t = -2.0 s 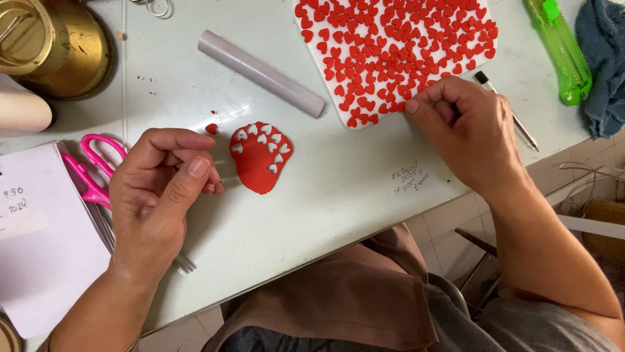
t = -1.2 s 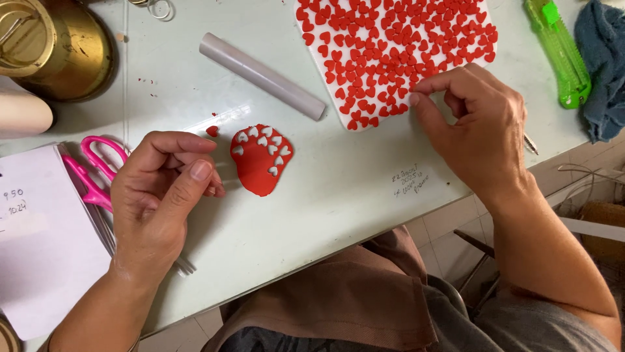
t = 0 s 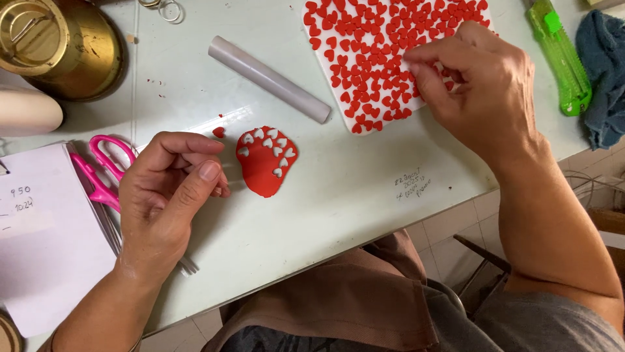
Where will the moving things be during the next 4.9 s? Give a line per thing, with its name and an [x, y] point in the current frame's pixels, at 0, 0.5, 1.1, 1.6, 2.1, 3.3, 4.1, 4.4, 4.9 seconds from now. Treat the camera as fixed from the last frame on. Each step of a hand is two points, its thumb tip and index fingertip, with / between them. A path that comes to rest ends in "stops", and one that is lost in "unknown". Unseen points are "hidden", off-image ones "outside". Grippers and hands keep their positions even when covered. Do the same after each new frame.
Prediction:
right hand: [418, 61]/[411, 52] [414, 55]/[416, 41] [425, 49]/[429, 50] [429, 45]/[423, 39] [415, 62]/[406, 52] [397, 61]/[397, 56] [410, 122]/[412, 112] [401, 124]/[405, 110] [389, 109]/[390, 101]

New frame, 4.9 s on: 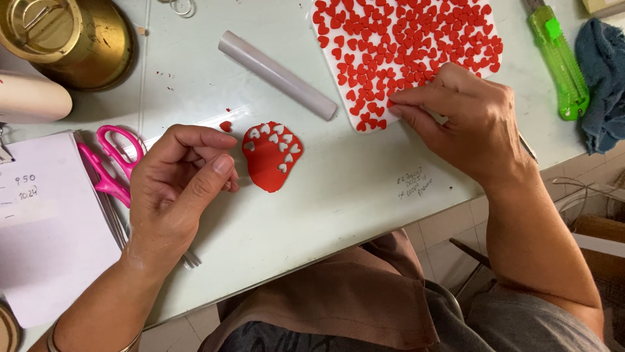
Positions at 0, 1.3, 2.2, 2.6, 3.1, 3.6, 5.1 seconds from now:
left hand: [226, 160]/[229, 147] [228, 161]/[231, 146] [228, 160]/[232, 145] [229, 161]/[232, 145] [226, 157]/[226, 139] [237, 165]/[220, 133] [242, 194]/[242, 181]
right hand: [394, 108]/[396, 100] [376, 89]/[365, 96] [363, 119]/[368, 112] [380, 126]/[388, 113] [398, 104]/[406, 94] [278, 114]/[241, 86] [253, 155]/[247, 145]

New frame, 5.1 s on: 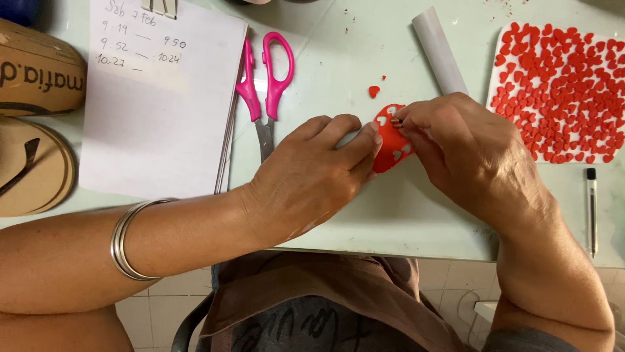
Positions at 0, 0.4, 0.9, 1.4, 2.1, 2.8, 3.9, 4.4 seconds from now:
small metal heart cutter: [397, 122] [396, 123] [425, 109] [422, 128] hidden hidden [399, 163] [398, 151]
left hand: [365, 160]/[369, 148] [371, 154]/[367, 148] [368, 153]/[365, 147] [396, 144]/[397, 124] [376, 272]/[364, 287] [350, 286]/[343, 297] [358, 169]/[363, 149] [356, 156]/[363, 139]
right hand: [402, 128]/[411, 116] [402, 121]/[409, 124] [425, 116]/[457, 85] [426, 137]/[439, 102] [521, 134]/[523, 114] [442, 153]/[459, 130] [442, 169]/[450, 151] [443, 162]/[457, 148]

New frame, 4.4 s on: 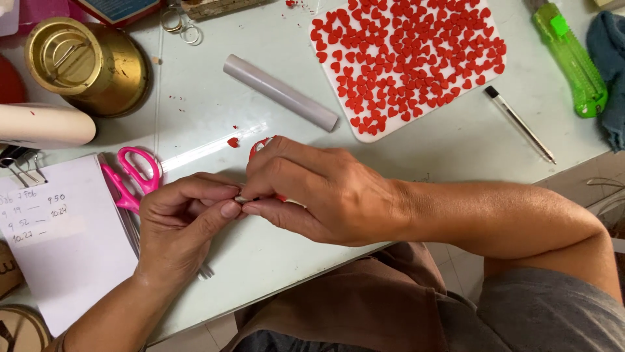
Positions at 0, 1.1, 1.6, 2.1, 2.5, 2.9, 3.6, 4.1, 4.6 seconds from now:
small metal heart cutter: [241, 198] [260, 162] [291, 168] [330, 114] [360, 73] [383, 42] hidden hidden hidden
small red clay heart: [239, 191] [225, 175] [233, 183] [239, 189] hidden hidden hidden hidden hidden
left hand: [234, 208]/[230, 193] [214, 185]/[226, 165] [229, 198]/[211, 173] [240, 203]/[228, 187] [245, 203]/[229, 187] [258, 206]/[243, 190] [262, 206]/[249, 189] stops
right hand: [248, 205]/[246, 190] [266, 163]/[256, 156] [242, 185]/[237, 172] [248, 191]/[254, 193] [307, 110]/[297, 117] [373, 58]/[371, 63] [368, 60]/[371, 60] [368, 63]/[363, 59] [398, 97]/[400, 101]

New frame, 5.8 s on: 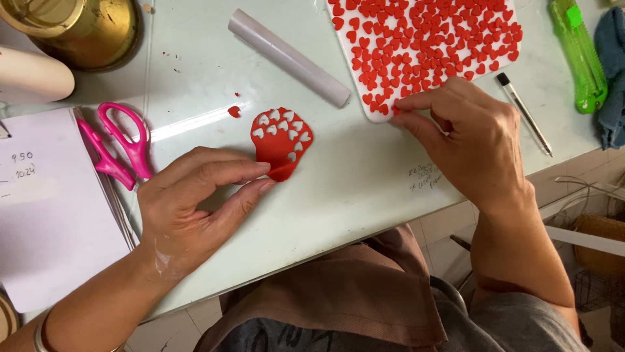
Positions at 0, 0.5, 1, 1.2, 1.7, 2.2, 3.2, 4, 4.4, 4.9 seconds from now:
right hand: [393, 114]/[400, 105] [402, 107]/[404, 94] [390, 113]/[402, 108] [390, 117]/[398, 109] [407, 105]/[414, 102] [404, 93]/[410, 87] [426, 91]/[423, 75] [431, 98]/[436, 85] [430, 88]/[421, 81] [436, 89]/[433, 85]

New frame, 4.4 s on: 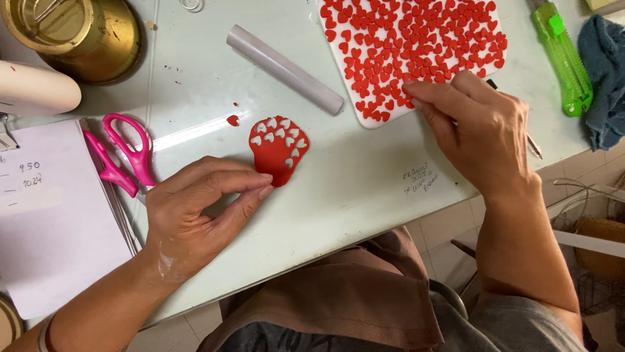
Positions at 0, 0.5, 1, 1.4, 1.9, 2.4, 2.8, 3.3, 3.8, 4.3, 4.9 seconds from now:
small metal heart cutter: hidden hidden [461, 123] [452, 131] [440, 141] hidden hidden hidden hidden hidden hidden
left hand: [268, 189]/[265, 177] [269, 189]/[265, 177] [269, 190]/[266, 178] [269, 190]/[266, 178] [270, 191]/[267, 179] [266, 191]/[267, 181] [265, 192]/[266, 183] [263, 191]/[267, 183] [264, 192]/[267, 184] [263, 192]/[267, 183] [292, 88]/[293, 29]
right hand: [421, 96]/[412, 89] [426, 97]/[424, 93] [427, 102]/[430, 94] [451, 89]/[455, 87] [396, 118]/[399, 110] [374, 101]/[370, 107] [378, 87]/[369, 83] [376, 76]/[369, 74] [371, 44]/[355, 51] [378, 21]/[363, 18] [373, 1]/outside

